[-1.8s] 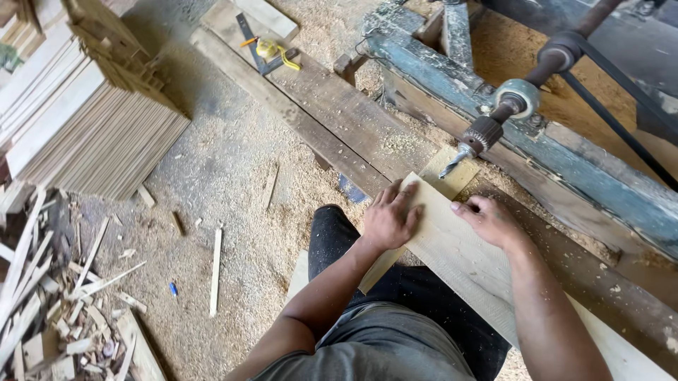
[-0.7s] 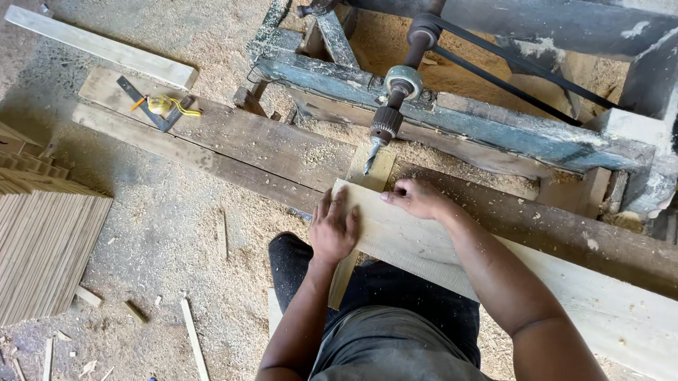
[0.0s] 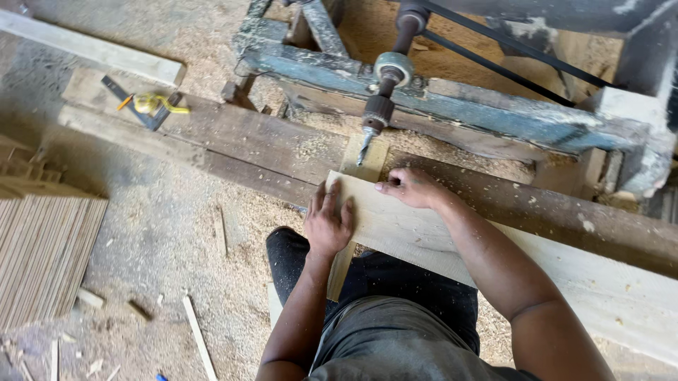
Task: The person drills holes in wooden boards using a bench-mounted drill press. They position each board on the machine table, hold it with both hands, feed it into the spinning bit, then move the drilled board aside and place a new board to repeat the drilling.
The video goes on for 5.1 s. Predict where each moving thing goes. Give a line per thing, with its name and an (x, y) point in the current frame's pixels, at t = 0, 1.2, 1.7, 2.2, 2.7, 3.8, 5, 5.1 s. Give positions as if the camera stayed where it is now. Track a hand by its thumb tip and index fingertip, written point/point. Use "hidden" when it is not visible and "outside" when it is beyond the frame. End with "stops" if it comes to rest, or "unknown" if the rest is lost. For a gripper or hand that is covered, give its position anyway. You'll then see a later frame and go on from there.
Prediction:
long pale wooden board: (496, 258) (489, 261) (501, 268) (470, 252) (453, 243) (477, 249) (507, 268) (507, 269)

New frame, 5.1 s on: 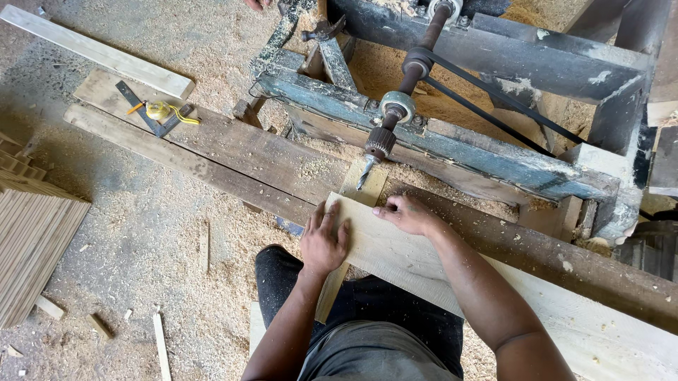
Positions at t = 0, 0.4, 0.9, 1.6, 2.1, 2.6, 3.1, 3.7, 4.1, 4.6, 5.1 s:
long pale wooden board: (492, 292) (492, 293) (491, 291) (488, 290) (469, 279) (446, 270) (458, 270) (457, 276) (471, 281) (489, 295) (486, 290)
left hand: (346, 221)/(335, 201) (346, 222)/(335, 201) (345, 222)/(335, 200) (347, 221)/(335, 200) (347, 222)/(335, 199) (347, 220)/(336, 198) (289, 252)/(282, 236) outside/(341, 371) outside (324, 350)/(311, 376) (330, 332)/(317, 357)
right hand: (369, 211)/(382, 216) (369, 211)/(382, 215) (369, 211)/(382, 217) (369, 210)/(384, 217) (369, 210)/(385, 214) (373, 210)/(387, 210) (383, 214)/(397, 216) (411, 222)/(415, 220) (383, 216)/(396, 217) (373, 215)/(387, 220) (373, 212)/(389, 221)

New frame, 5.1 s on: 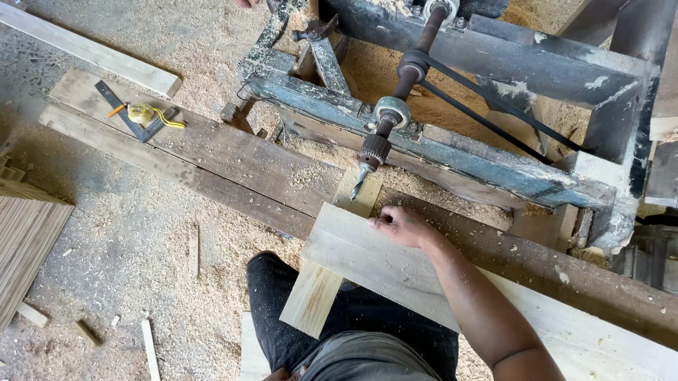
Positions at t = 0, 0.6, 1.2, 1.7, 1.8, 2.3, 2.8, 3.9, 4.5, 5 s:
long pale wooden board: (477, 302) (464, 299) (415, 267) (408, 262) stops
left hand: (323, 342)/(311, 365) (312, 347)/(300, 370) (308, 359)/outside stops

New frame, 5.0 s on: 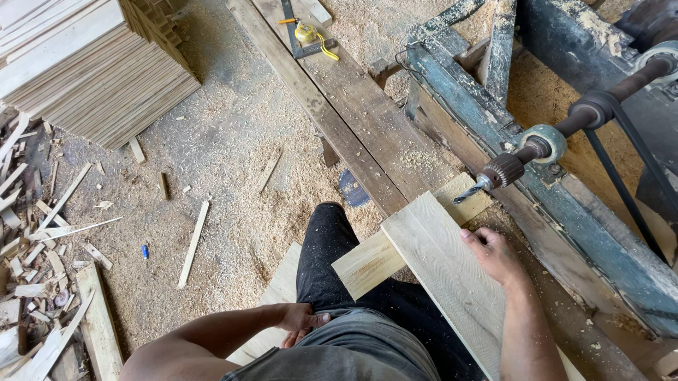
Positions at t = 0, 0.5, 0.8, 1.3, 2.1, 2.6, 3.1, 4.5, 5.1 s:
long pale wooden board: (472, 293) (530, 356) (526, 379) (497, 331) (500, 333) (493, 322) (490, 312) (501, 330) (512, 362)
left hand: (333, 314)/(301, 345) (342, 299)/(312, 319) (332, 323)/(300, 337) (333, 318)/(300, 349) (331, 320)/(300, 350) (331, 318)/(301, 349) (331, 316)/(300, 348) (332, 313)/(306, 346) (387, 245)/(395, 219)
right hand: (460, 230)/(465, 240) (458, 229)/(465, 226) (454, 235)/(469, 232) (457, 235)/(465, 241) (459, 237)/(467, 247) (460, 236)/(466, 246) (460, 235)/(474, 245) (419, 261)/(438, 253) (440, 336)/(507, 303)

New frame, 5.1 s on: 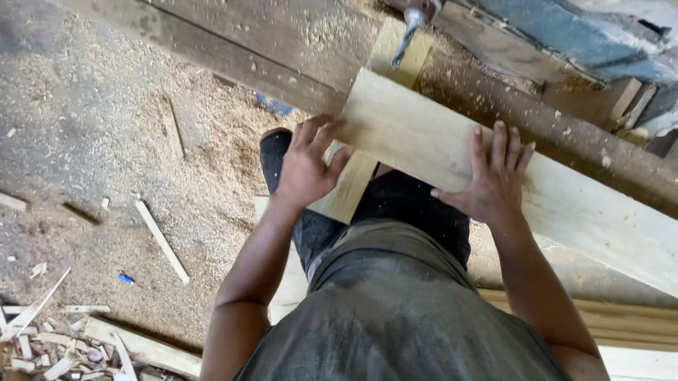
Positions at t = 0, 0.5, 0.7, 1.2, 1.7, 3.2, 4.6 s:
long pale wooden board: (509, 185) (476, 170) (483, 170) (515, 183) (489, 167) (480, 164) (491, 167)
left hand: (348, 150)/(340, 118) (366, 125)/(354, 84) (371, 120)/(358, 81) (381, 103)/(364, 61) (378, 105)/(361, 59) (363, 116)/(353, 81) (362, 118)/(351, 82)
right hand: (434, 194)/(479, 130) (434, 211)/(474, 145) (432, 198)/(479, 139) outside outside (468, 138)/(510, 111) (466, 145)/(504, 119)

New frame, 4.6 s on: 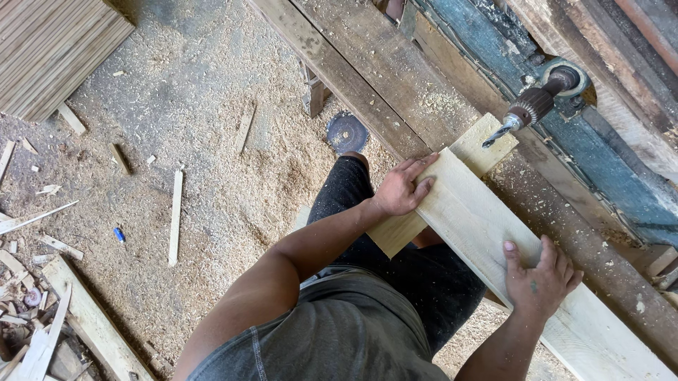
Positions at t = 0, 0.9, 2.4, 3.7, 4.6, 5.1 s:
long pale wooden board: (530, 270) (535, 275) (537, 276) (565, 318) stops
right hand: (508, 244)/(545, 238) (506, 244)/(543, 238) (505, 244)/(543, 238) (494, 244)/(536, 239) stops

